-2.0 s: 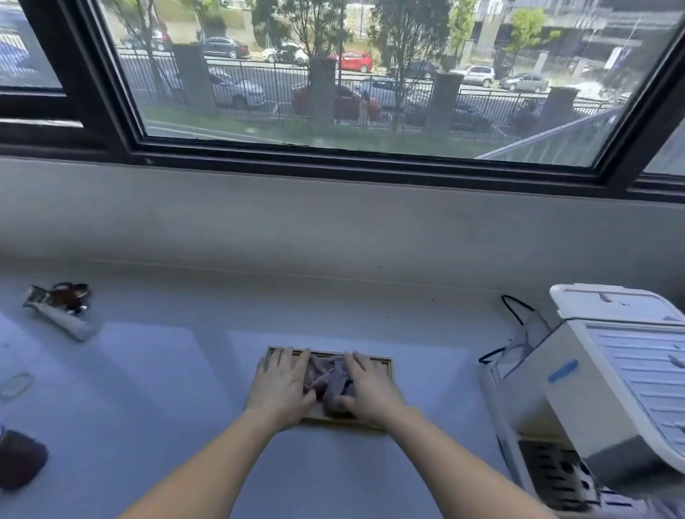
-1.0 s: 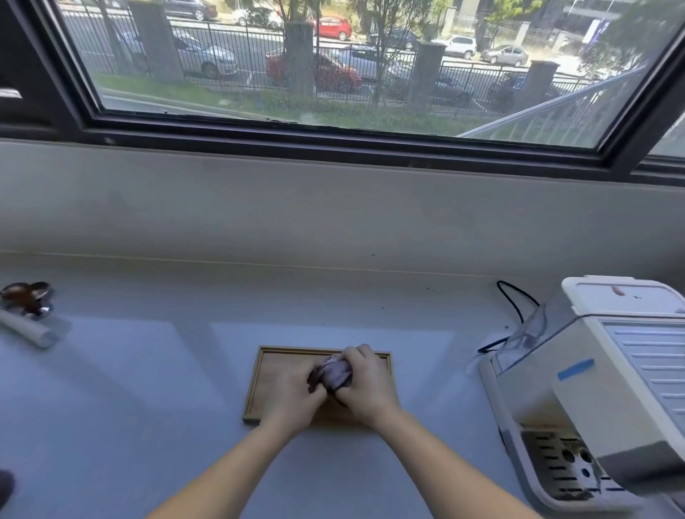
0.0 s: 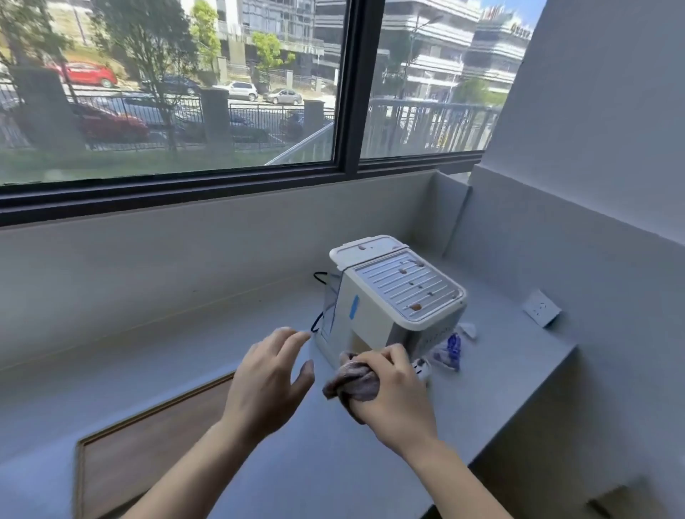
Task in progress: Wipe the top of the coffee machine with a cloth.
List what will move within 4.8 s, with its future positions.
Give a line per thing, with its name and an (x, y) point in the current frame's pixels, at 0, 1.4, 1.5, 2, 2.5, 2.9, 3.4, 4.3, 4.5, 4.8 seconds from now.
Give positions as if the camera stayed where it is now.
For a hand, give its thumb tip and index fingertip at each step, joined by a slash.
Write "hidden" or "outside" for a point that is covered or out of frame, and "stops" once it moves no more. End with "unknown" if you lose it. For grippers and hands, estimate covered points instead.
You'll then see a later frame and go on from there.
grey-brown cloth: (352, 384) (450, 286) (446, 299) (449, 287) (449, 284) (451, 281) (431, 264) (412, 273) (423, 271) (434, 280)
left hand: (307, 363)/(304, 337) (404, 309)/(386, 293) stops
right hand: (342, 391)/(352, 366) (459, 292)/(447, 271) (455, 313)/(440, 289) (458, 296)/(451, 294) (446, 294)/(448, 292) (456, 295)/(454, 291) (431, 266)/(435, 272) (412, 279)/(399, 273) (428, 274)/(426, 277) (439, 285)/(432, 285)

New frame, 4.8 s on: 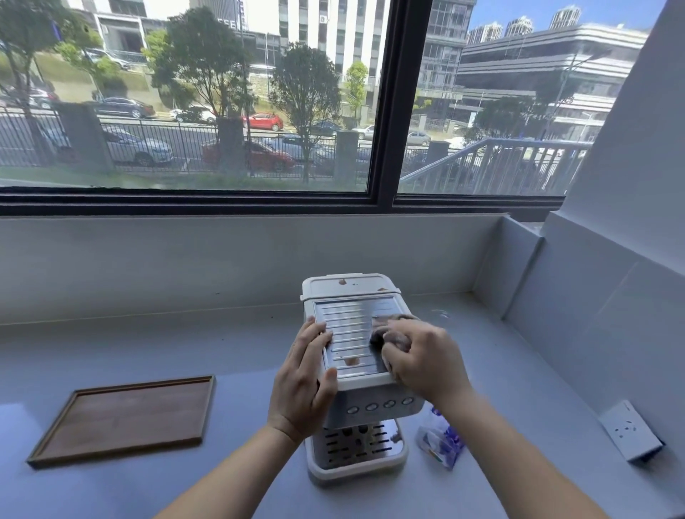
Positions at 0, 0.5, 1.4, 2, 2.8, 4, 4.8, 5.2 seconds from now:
grey-brown cloth: (390, 336) (379, 338) (345, 352) (337, 345) (400, 315) (376, 295) (375, 284) (367, 295)
left hand: (328, 360)/(330, 334) (334, 362)/(332, 335) (332, 372)/(332, 353) (348, 381)/(346, 369) (382, 352)/(356, 311) stops
right hand: (391, 344)/(388, 342) (384, 361)/(363, 347) (353, 367)/(328, 357) (356, 366)/(320, 351) (403, 329)/(389, 318) (375, 309)/(379, 315) (375, 289)/(381, 298) (367, 282)/(372, 292)

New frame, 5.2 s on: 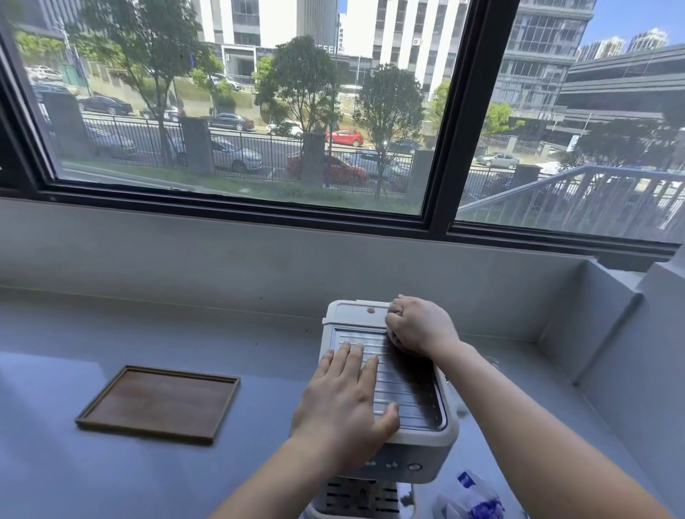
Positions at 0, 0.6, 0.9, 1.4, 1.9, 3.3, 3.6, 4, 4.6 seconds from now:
grey-brown cloth: (394, 330) (385, 321) (366, 317) (371, 321) (404, 340) (419, 372) (401, 384) (404, 360) (456, 435)
left hand: (394, 400)/(373, 344) (395, 401)/(373, 343) (383, 393)/(373, 348) (373, 386)/(367, 333) (424, 329)/(427, 317) (421, 367)/(421, 361) (395, 337)/(406, 323) (375, 397)/(362, 349) (374, 403)/(361, 355)
right hand: (396, 316)/(399, 328) (386, 333)/(391, 338) (370, 334)/(355, 335) (361, 330)/(370, 303) (389, 352)/(420, 319) (443, 359)/(429, 337) (394, 387)/(410, 333) (400, 370)/(405, 365) (449, 438)/(449, 417)

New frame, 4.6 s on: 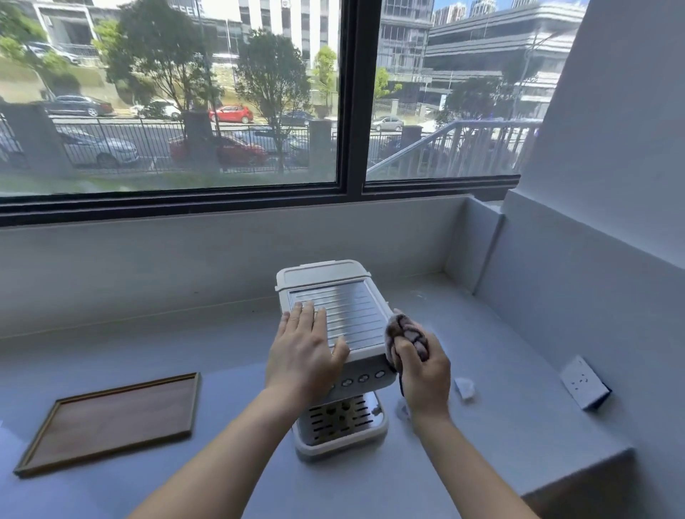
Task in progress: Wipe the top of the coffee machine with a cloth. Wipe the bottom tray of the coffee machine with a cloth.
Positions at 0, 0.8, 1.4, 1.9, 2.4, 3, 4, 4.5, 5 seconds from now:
grey-brown cloth: (405, 338) (386, 314) (408, 385) (404, 448) (377, 407) (366, 401) (361, 405) stops
left hand: (341, 335)/(319, 305) (340, 336)/(320, 307) (344, 337)/(324, 319) (304, 468)/(276, 431) (321, 458)/(288, 428) stops
right hand: (400, 341)/(397, 328) (384, 317)/(382, 314) (400, 394)/(403, 377) (396, 456)/(395, 438) (372, 411)/(373, 390) (363, 408)/(370, 405) (360, 402)/(361, 411) (348, 412)/(346, 404) (355, 411)/(354, 408)

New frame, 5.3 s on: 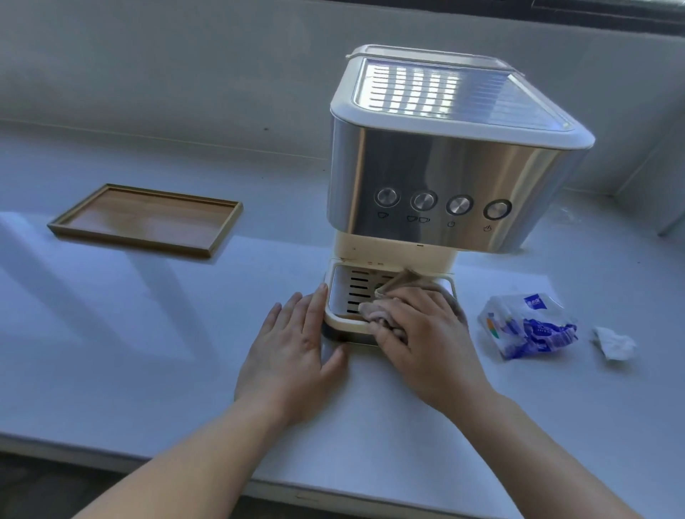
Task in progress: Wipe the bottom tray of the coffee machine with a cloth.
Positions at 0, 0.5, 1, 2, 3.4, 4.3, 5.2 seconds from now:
grey-brown cloth: (401, 300) (398, 302) (375, 304) (399, 301) (393, 290) (366, 299) (384, 289)
left hand: (343, 337)/(320, 278) (343, 337)/(320, 279) (342, 338)/(321, 279) (343, 340)/(320, 280) (343, 341)/(319, 279) (340, 328)/(331, 260) (383, 277)/(369, 283)
right hand: (378, 321)/(372, 306) (383, 322)/(379, 310) (367, 325)/(362, 313) (397, 321)/(383, 309) (394, 301)/(401, 312) (361, 307)/(366, 275) (400, 351)/(432, 300)

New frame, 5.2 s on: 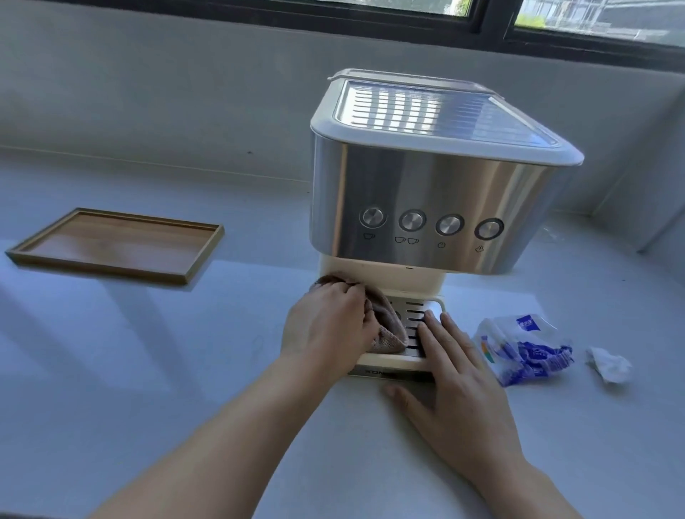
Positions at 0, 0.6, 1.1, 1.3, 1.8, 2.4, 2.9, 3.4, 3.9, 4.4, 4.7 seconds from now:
grey-brown cloth: (372, 315) (350, 303) (331, 291) (323, 277) (332, 256) (416, 304) (360, 299) (410, 303) (399, 329) (395, 345) (370, 394)
left hand: (371, 301)/(356, 308) (344, 313)/(349, 295) (319, 288)/(325, 279) (320, 278)/(310, 265) (338, 246)/(316, 246) (369, 335)/(353, 296) (364, 355)/(331, 295) (362, 352)/(330, 294) (355, 355)/(333, 296) (353, 355)/(333, 297) (354, 455)/(368, 336)
right hand: (392, 382)/(423, 324) (396, 384)/(423, 327) (400, 383)/(421, 327) (399, 383)/(422, 327) (401, 378)/(421, 324) (436, 357)/(441, 339) (365, 315)/(355, 289) (416, 317)/(409, 307) (409, 354)/(394, 326) (420, 388)/(395, 360) (373, 427)/(362, 345)

